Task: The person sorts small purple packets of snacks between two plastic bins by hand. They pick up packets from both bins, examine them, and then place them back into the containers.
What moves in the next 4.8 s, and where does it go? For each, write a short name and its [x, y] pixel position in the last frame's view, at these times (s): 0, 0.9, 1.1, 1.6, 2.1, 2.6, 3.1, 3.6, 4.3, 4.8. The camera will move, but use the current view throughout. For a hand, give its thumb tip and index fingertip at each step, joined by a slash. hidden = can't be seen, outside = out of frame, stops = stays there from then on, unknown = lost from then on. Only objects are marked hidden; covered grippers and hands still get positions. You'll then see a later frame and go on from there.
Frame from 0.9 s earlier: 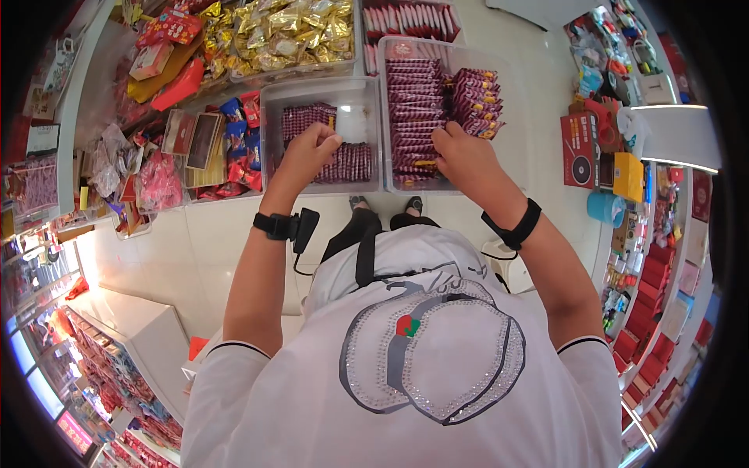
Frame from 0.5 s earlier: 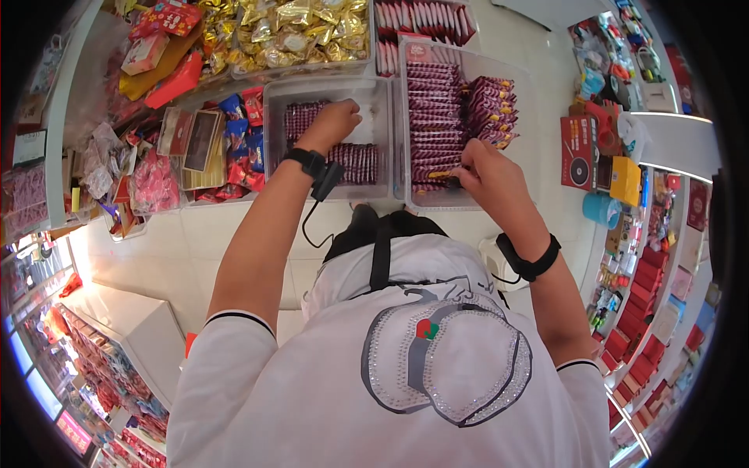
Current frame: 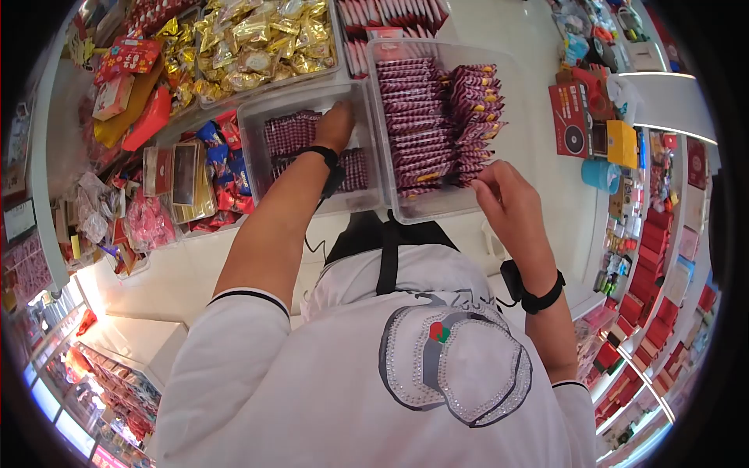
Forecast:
clear plastic bin full of purple packets: [445, 126] [452, 131] [441, 133] [415, 167] [416, 186] [416, 178] [421, 173] [429, 174] [470, 148] [466, 134]
left hand: [350, 116]/[349, 110] [313, 120]/[314, 122] [267, 160]/[271, 160] [250, 249]/[254, 247] [264, 209]/[264, 212] [288, 205]/[288, 205] [283, 207]/[280, 206] [250, 236]/[247, 231] [313, 135]/[295, 132] [322, 135]/[290, 129]
right hand: [478, 183]/[489, 183] [472, 178]/[483, 176] [461, 174]/[471, 173] [429, 170]/[437, 169] [443, 192]/[454, 188] [441, 199]/[451, 196] [448, 196]/[458, 195] [450, 186]/[457, 181] [512, 189]/[516, 183] [528, 184]/[531, 180]

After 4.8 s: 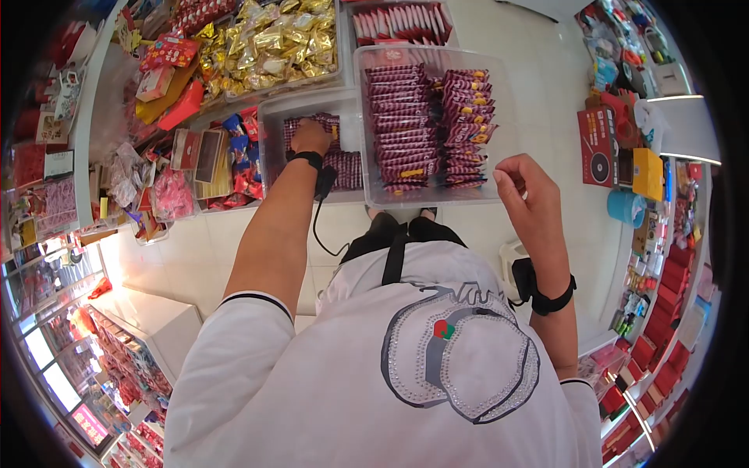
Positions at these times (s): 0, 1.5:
clear plastic bin full of purple packets: [431, 124] [453, 137]
bunch of purple snack packets: [324, 130] [406, 146]
left hand: [333, 136]/[306, 129] [422, 174]/[402, 144]
right hand: [499, 175]/[504, 173] [436, 155]/[427, 113]

